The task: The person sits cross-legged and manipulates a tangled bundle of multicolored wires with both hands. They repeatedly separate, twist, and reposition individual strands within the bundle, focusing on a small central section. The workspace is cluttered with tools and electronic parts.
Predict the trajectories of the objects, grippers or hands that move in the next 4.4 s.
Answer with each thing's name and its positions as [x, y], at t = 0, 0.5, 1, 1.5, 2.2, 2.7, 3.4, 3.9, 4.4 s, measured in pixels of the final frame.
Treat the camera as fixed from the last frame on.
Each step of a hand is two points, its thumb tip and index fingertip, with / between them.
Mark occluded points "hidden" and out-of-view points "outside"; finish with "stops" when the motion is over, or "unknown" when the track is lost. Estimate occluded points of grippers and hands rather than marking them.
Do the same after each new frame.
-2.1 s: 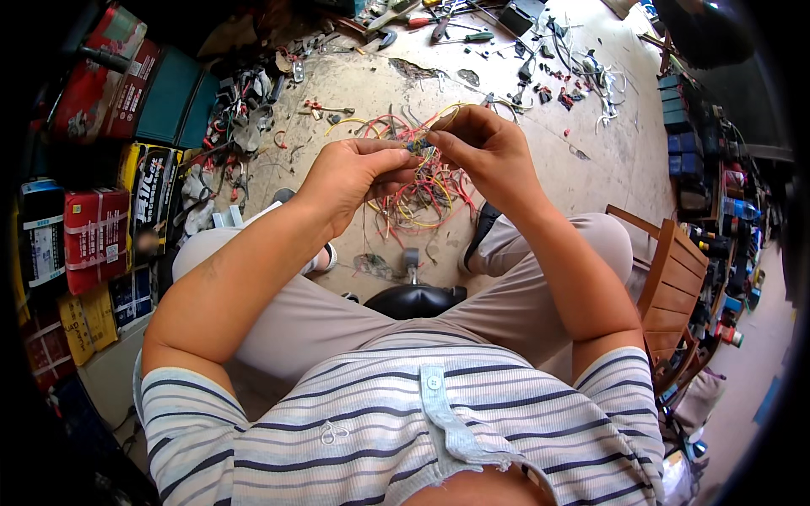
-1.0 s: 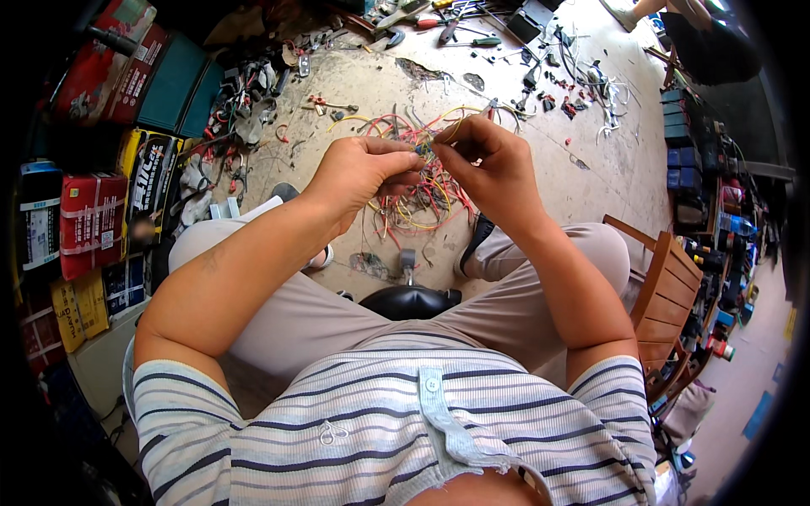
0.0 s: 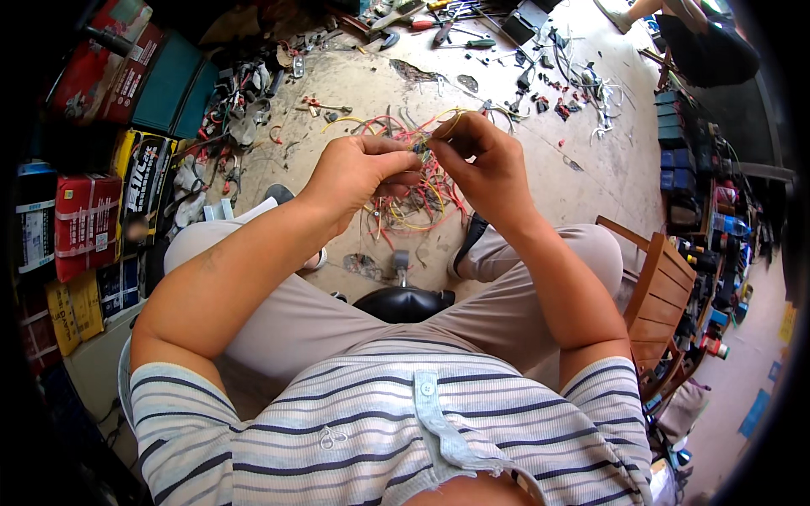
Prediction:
left hand: [412, 156]/[417, 158] [412, 158]/[415, 159] [411, 156]/[416, 158] [414, 156]/[416, 158] [414, 157]/[416, 160] [415, 152]/[418, 155] [413, 145]/[418, 147] stops

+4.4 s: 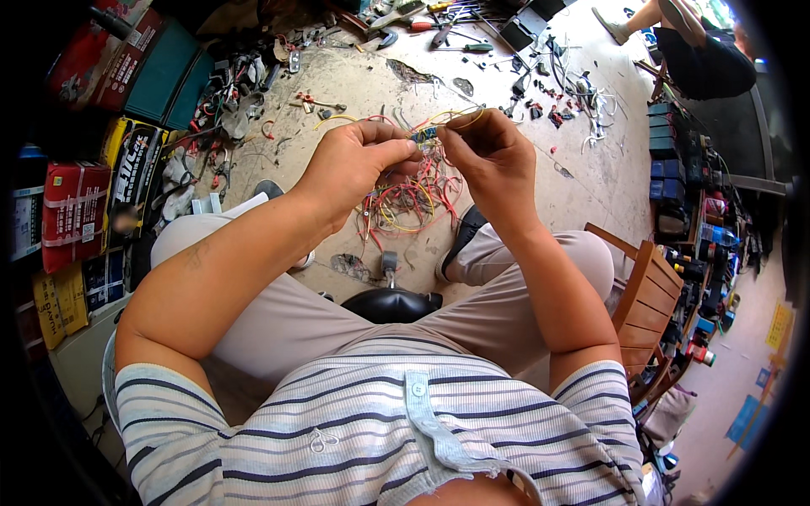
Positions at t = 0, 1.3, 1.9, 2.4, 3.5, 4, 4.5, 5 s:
right hand: [445, 135]/[452, 134] [445, 139]/[450, 138] [443, 143]/[452, 141] [442, 143]/[454, 142] [437, 145]/[449, 143] [445, 139]/[453, 135] [442, 137]/[437, 127] [444, 139]/[440, 133]

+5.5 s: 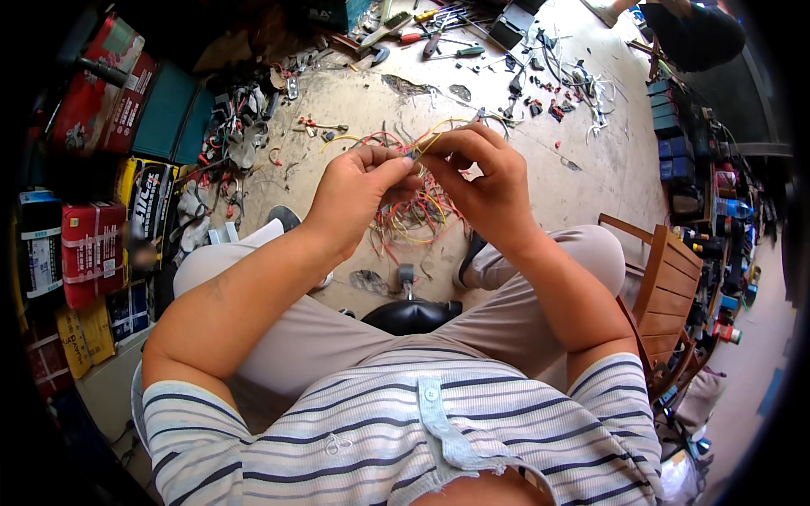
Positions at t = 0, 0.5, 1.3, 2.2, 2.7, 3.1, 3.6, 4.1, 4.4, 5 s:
right hand: [432, 165]/[435, 145] [439, 156]/[442, 146] [439, 154]/[442, 148] [442, 149]/[446, 143] [439, 152]/[445, 145] [432, 160]/[438, 151] [431, 164]/[436, 152] [429, 160]/[435, 149] [430, 161]/[437, 149] [432, 151]/[437, 143]

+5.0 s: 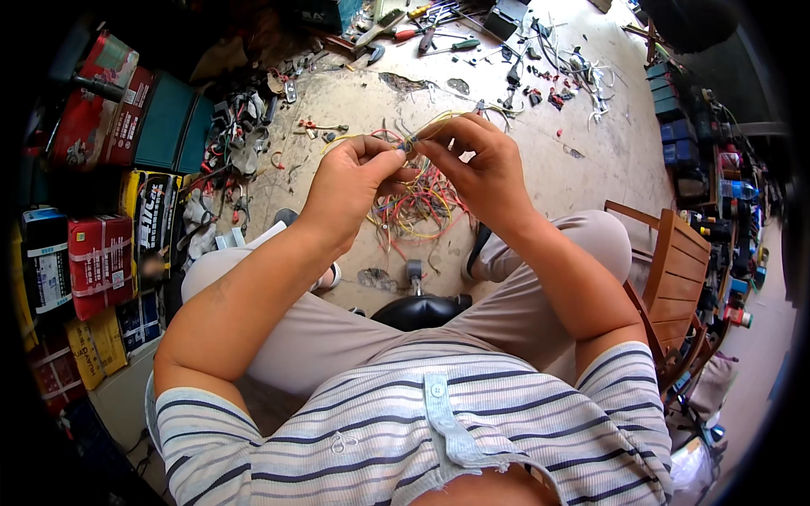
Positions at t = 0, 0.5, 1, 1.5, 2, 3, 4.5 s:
small braided blue and yellow wire bundle: [406, 148] [410, 134] [411, 137] [414, 146] [414, 146] [409, 135] [396, 120]
left hand: [400, 152]/[399, 152] [391, 145]/[406, 143] [393, 148]/[401, 146] [404, 153]/[402, 153] [406, 154]/[402, 153] [389, 144]/[402, 140] [374, 132]/[380, 128]
right hand: [431, 145]/[435, 137] [434, 138]/[423, 126] [428, 154]/[436, 138] [432, 155]/[434, 141] [438, 145]/[440, 138] [433, 144]/[427, 147] [480, 106]/[478, 100]

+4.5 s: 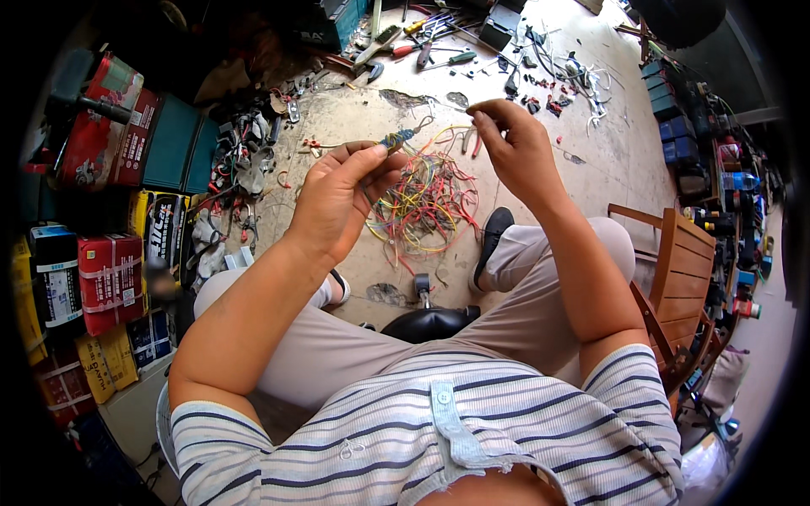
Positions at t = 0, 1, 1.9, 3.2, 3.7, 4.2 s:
small braided blue and yellow wire bundle: [396, 139] [415, 160] [423, 155] [414, 162] [409, 171] [406, 175]
left hand: [376, 152]/[381, 148] [394, 168]/[397, 165] [400, 171]/[401, 160] [402, 174]/[406, 169] [397, 183]/[403, 181] [394, 177]/[406, 183]
right hand: [476, 121]/[474, 115] [427, 168]/[425, 169] [440, 165]/[440, 139] [428, 172]/[414, 156] [423, 174]/[426, 175] [419, 178]/[416, 174]

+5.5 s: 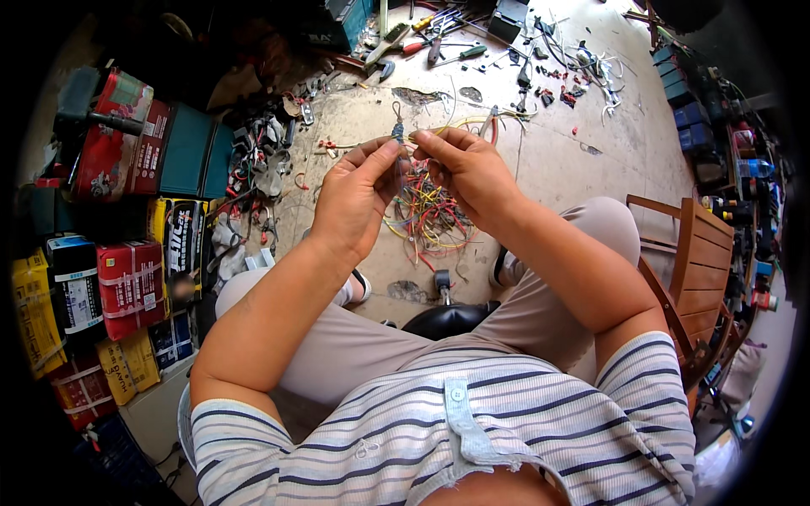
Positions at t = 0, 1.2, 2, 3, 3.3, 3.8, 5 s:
small braided blue and yellow wire bundle: [397, 138] [396, 140] [393, 141] [408, 150] stops
left hand: [389, 148]/[391, 143] [397, 155]/[398, 149] [393, 151]/[393, 148] [405, 161]/[403, 156] stops
right hand: [423, 133]/[418, 147] [471, 112]/[466, 104] [442, 140]/[439, 143] [433, 164]/[436, 168] [426, 163]/[432, 170] [426, 166]/[430, 172] [429, 163]/[431, 165]

